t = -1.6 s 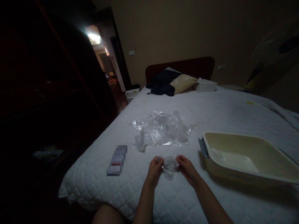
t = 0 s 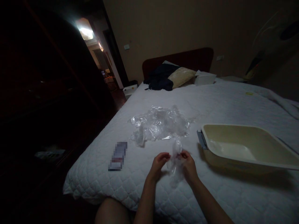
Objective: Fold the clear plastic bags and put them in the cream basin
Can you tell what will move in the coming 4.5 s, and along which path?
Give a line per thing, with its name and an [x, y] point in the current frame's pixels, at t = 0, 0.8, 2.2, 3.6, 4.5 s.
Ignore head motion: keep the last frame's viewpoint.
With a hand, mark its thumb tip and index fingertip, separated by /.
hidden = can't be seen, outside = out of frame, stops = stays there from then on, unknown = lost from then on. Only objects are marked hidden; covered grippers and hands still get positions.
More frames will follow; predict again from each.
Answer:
clear plastic bag: [176, 164] [179, 164] [179, 180] [178, 176] [172, 173]
left hand: [166, 158]/[168, 154] [162, 154]/[162, 156] [161, 157]/[161, 156] [162, 165]/[163, 155] [142, 168]/[146, 162]
right hand: [178, 154]/[179, 154] [194, 156]/[192, 154] [180, 148]/[181, 151] [178, 151]/[176, 151] [181, 147]/[180, 147]

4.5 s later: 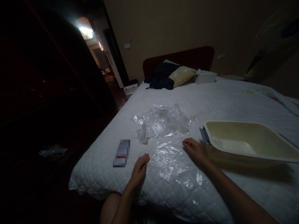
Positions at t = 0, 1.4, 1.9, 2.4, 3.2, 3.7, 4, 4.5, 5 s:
left hand: [146, 164]/[150, 158] [144, 163]/[147, 157] [153, 162]/[156, 156] [156, 158]/[157, 155] [161, 166]/[164, 161] [160, 166]/[164, 161] [157, 159]/[159, 156] [160, 145]/[159, 144] [163, 144]/[161, 143]
right hand: [184, 144]/[183, 144] [153, 173]/[152, 174] [158, 162]/[157, 163] [166, 156]/[164, 153] [165, 154]/[162, 153] [172, 151]/[170, 150] [181, 145]/[179, 144] [184, 144]/[184, 142] [184, 143]/[184, 143]

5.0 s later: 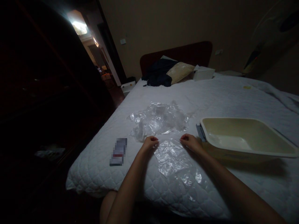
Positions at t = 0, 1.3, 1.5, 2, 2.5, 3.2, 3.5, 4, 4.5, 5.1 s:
left hand: [160, 142]/[157, 141] [156, 148]/[157, 147] [155, 153]/[158, 151] [155, 155]/[159, 154] [156, 148]/[159, 146] [152, 144]/[151, 144] [154, 150]/[153, 147] [157, 149]/[156, 148] [159, 152]/[158, 144] [157, 155]/[160, 153]
right hand: [181, 140]/[181, 140] [182, 146]/[182, 146] [185, 151]/[183, 150] [185, 153]/[183, 154] [174, 144]/[171, 143] [184, 141]/[183, 142] [181, 147]/[180, 145] [180, 144]/[180, 144] [181, 141]/[182, 141] [188, 153]/[186, 153]

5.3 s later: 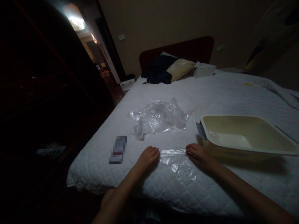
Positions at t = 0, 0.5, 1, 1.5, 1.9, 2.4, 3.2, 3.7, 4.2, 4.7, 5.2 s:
clear plastic bag: [177, 164] [177, 164] [175, 164] [180, 163] [176, 162] [174, 160] [176, 161] [176, 160] [175, 159] stops
left hand: [157, 157]/[161, 154] [158, 165]/[162, 157] [160, 169]/[163, 157] [161, 169]/[163, 156] [160, 169]/[163, 156] [156, 160]/[157, 150] [157, 150]/[154, 141] [161, 150]/[157, 142] [162, 152]/[160, 145] [164, 154]/[162, 148] [163, 152]/[161, 151]
right hand: [189, 154]/[186, 155] [188, 156]/[189, 159] [173, 146]/[170, 142] [160, 148]/[158, 146] [183, 145]/[180, 142] [187, 146]/[183, 143] [182, 150]/[182, 150] [182, 147]/[181, 146] [183, 151]/[183, 147] [183, 148]/[186, 149] [184, 151]/[183, 148]

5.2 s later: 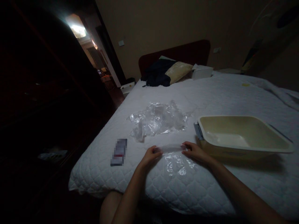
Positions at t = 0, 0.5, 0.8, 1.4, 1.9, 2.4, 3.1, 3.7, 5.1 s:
left hand: [163, 153]/[160, 152] [163, 155]/[161, 150] [161, 149]/[161, 152] [162, 149]/[158, 145] [163, 151]/[159, 141] [158, 154]/[161, 151] [164, 168]/[167, 156] stops
right hand: [183, 152]/[182, 149] [182, 149]/[183, 150] [182, 149]/[183, 150] [183, 148]/[182, 145] [182, 150]/[182, 147] [187, 154]/[184, 154] [190, 162]/[181, 160] [169, 149]/[166, 146] [185, 147]/[184, 144]

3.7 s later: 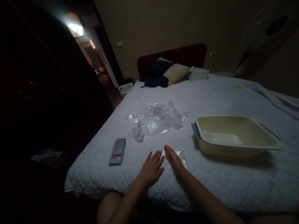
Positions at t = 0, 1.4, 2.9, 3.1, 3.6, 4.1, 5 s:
clear plastic bag: [171, 160] [173, 158] [169, 157] stops
left hand: [164, 169]/[166, 157] [163, 168]/[165, 156] [156, 156]/[153, 149] [158, 158]/[156, 152] [158, 150]/[155, 149] [159, 153]/[156, 152] [158, 157]/[156, 151]
right hand: [168, 148]/[164, 145] [183, 146]/[182, 143] [182, 154]/[182, 151] [182, 153]/[183, 154] [182, 155]/[180, 151] [181, 155]/[180, 151] [183, 157]/[182, 154]

